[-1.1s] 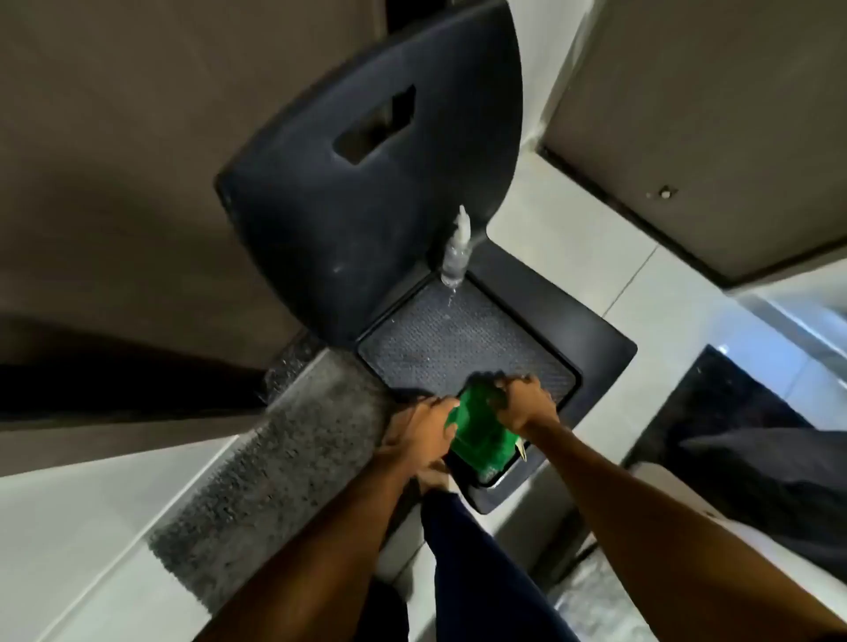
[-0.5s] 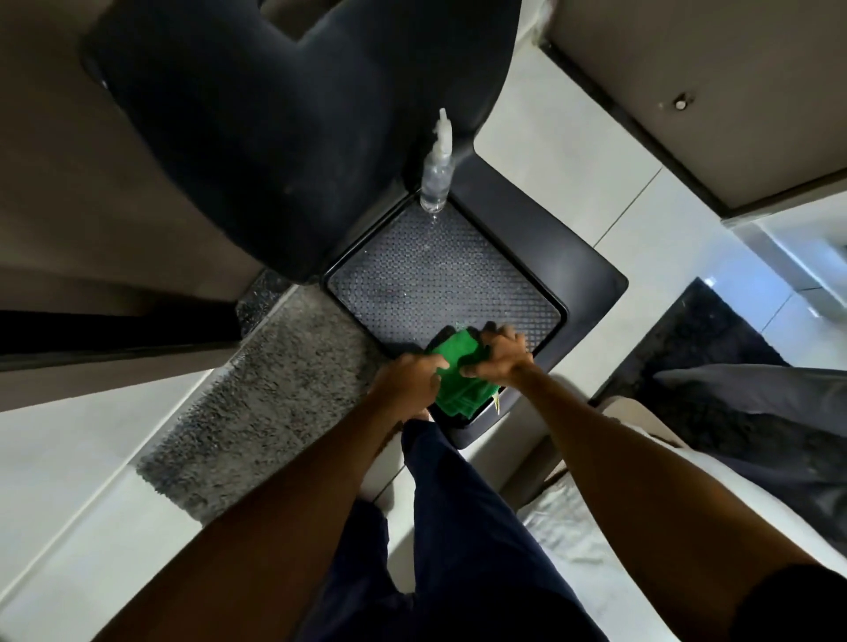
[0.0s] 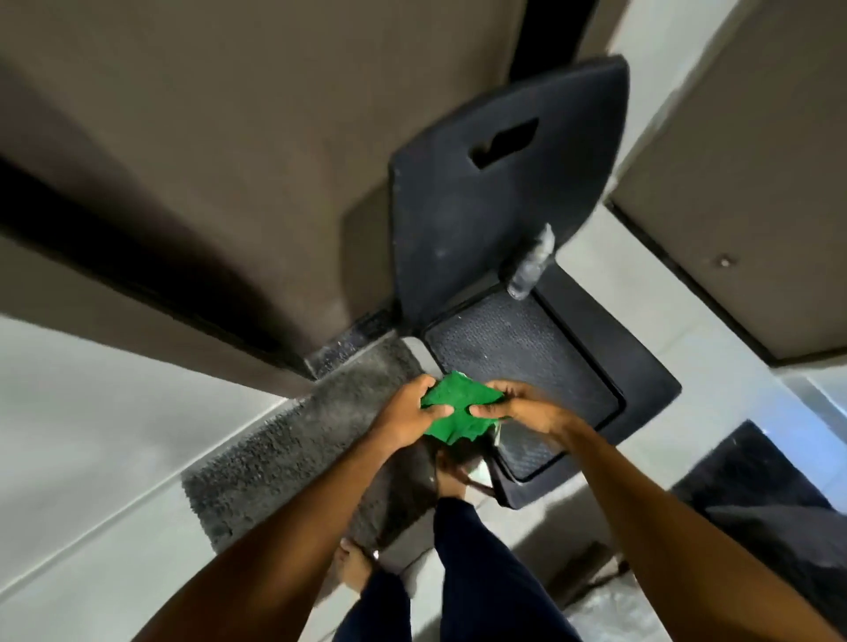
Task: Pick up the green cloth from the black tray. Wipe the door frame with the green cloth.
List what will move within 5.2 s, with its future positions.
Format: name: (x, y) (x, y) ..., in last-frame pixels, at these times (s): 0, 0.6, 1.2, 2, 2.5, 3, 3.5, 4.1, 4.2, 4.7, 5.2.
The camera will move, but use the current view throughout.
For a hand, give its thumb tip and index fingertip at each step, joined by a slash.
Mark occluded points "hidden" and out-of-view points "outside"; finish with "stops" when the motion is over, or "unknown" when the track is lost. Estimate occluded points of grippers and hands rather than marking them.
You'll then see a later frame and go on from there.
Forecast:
green cloth: (461, 406) outside hidden hidden hidden hidden hidden hidden hidden hidden hidden
left hand: (448, 413)/(437, 399) outside unknown
right hand: (474, 417)/(470, 402) outside unknown

